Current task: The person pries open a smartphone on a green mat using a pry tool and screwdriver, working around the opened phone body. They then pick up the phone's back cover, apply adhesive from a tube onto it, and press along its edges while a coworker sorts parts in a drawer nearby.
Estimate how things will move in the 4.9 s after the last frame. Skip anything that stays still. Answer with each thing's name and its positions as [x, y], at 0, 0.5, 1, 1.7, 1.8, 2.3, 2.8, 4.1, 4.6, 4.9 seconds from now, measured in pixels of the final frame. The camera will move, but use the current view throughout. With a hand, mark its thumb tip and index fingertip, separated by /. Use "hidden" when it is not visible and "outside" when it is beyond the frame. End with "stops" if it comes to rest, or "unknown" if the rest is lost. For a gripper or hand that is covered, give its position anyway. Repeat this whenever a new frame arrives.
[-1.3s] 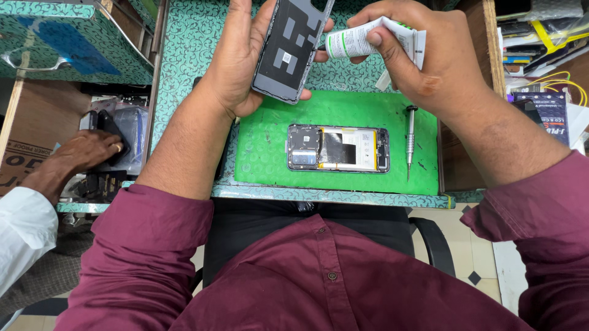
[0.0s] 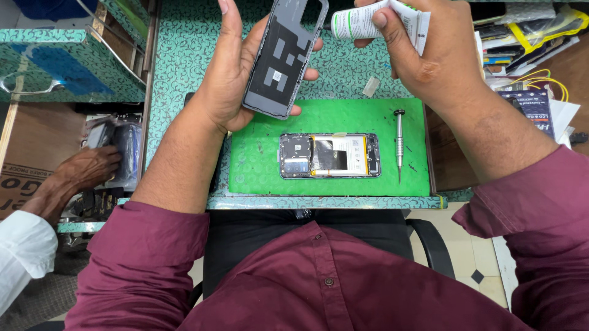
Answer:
gray phone back cover: [285, 53] [287, 53] [291, 52] [295, 59] [296, 59] [301, 67] [301, 66] [299, 66] [300, 34] [297, 25]
white and green adhesive tube: [375, 22] [387, 13] [395, 8] [396, 7] [396, 7] [397, 7] [401, 5] [397, 10] [382, 34] [376, 43]
left hand: outside/[301, 8] outside/[305, 11] [225, 1]/[307, 16] [237, 5]/[315, 26] [238, 6]/[315, 27] [247, 10]/[321, 32] [249, 10]/[323, 35] [249, 9]/[318, 24] outside outside
right hand: [379, 11]/[363, 9] outside outside outside outside outside outside [397, 5]/[388, 9] unknown

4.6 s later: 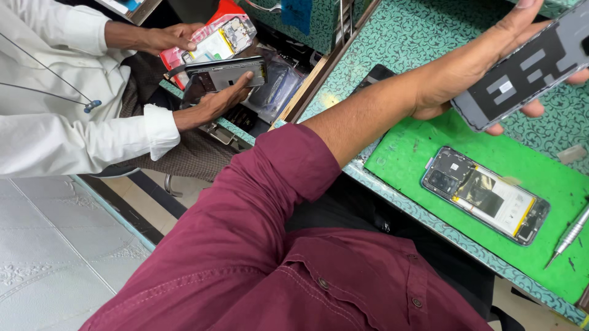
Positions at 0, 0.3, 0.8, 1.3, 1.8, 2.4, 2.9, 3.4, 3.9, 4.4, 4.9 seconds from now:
gray phone back cover: [534, 66] [531, 57] [524, 67] [526, 89] [529, 106] [534, 104] [536, 107] [537, 111] [528, 102] [529, 106] [528, 108]
white and green adhesive tube: outside outside [580, 123] [584, 142] stops
left hand: [522, 11]/[573, 27] [510, 3]/[559, 20] [505, 7]/[573, 36] [516, 14]/[580, 56] [531, 51]/[556, 104] [531, 63]/[560, 96] [540, 81]/[572, 95] [539, 89]/[568, 101] [527, 75]/[549, 93] [532, 80]/[544, 111] [532, 80]/[539, 113]

